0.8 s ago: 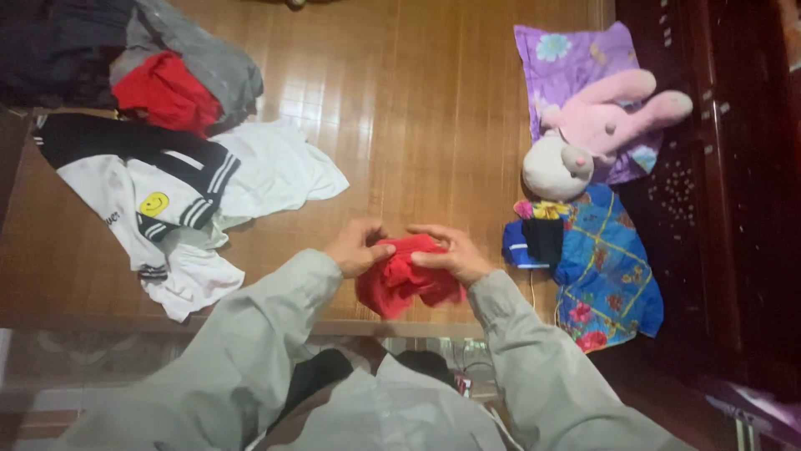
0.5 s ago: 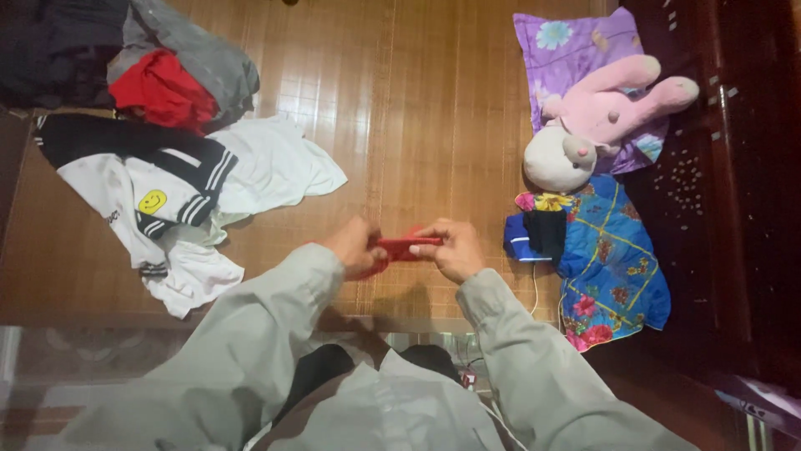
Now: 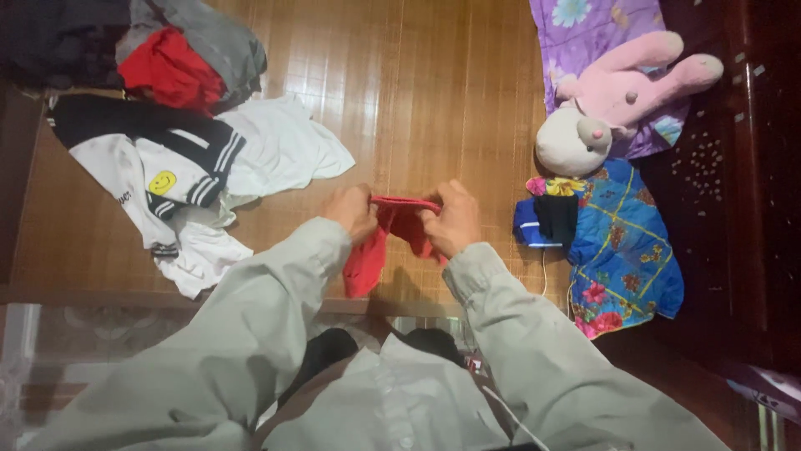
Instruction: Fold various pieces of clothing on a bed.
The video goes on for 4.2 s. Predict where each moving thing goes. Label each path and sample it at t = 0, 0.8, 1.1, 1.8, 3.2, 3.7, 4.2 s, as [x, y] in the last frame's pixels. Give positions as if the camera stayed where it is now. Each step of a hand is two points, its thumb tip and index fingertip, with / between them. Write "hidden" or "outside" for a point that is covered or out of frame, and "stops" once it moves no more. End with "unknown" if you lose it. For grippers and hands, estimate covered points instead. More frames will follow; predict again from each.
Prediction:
red shorts: [398, 223] [395, 232] [396, 231] [399, 251] [400, 236] [390, 231] [397, 201]
left hand: [372, 210]/[365, 207] [381, 221]/[371, 223] [389, 224]/[372, 229] [378, 265]/[410, 257] [395, 239]/[409, 216] [369, 230]/[381, 209] [352, 183]/[348, 176]
right hand: [423, 211]/[428, 202] [413, 214]/[424, 210] [414, 213]/[425, 206] [416, 214]/[423, 191] [446, 182]/[424, 174] [427, 227]/[421, 197] [451, 215]/[432, 208]

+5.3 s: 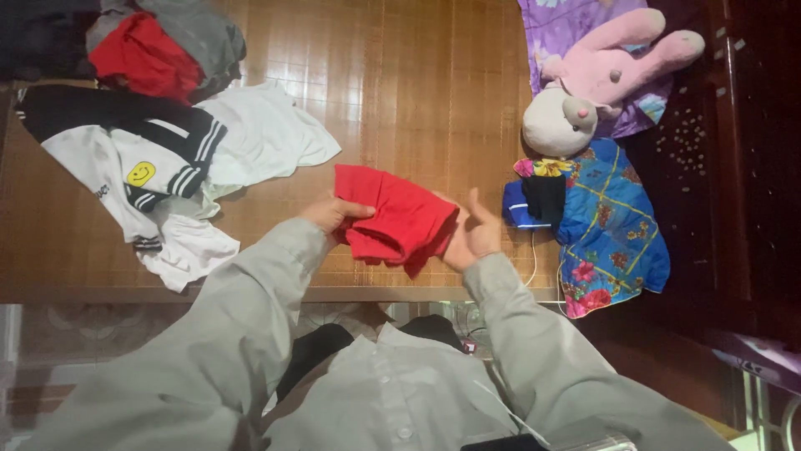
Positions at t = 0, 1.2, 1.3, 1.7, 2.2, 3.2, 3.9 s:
red shorts: [393, 219] [403, 212] [395, 215] [357, 214] [361, 208] [505, 218] [550, 182]
left hand: [372, 210]/[376, 199] [389, 219]/[387, 210] [382, 222]/[378, 213] [346, 226]/[345, 216] [351, 219]/[351, 209] [484, 209]/[484, 217] [531, 174]/[531, 176]
right hand: [476, 188]/[425, 192] [437, 217]/[409, 217] [413, 224]/[402, 217] [373, 225]/[367, 220] [385, 217]/[378, 215] [522, 233]/[520, 227] [552, 203]/[540, 198]

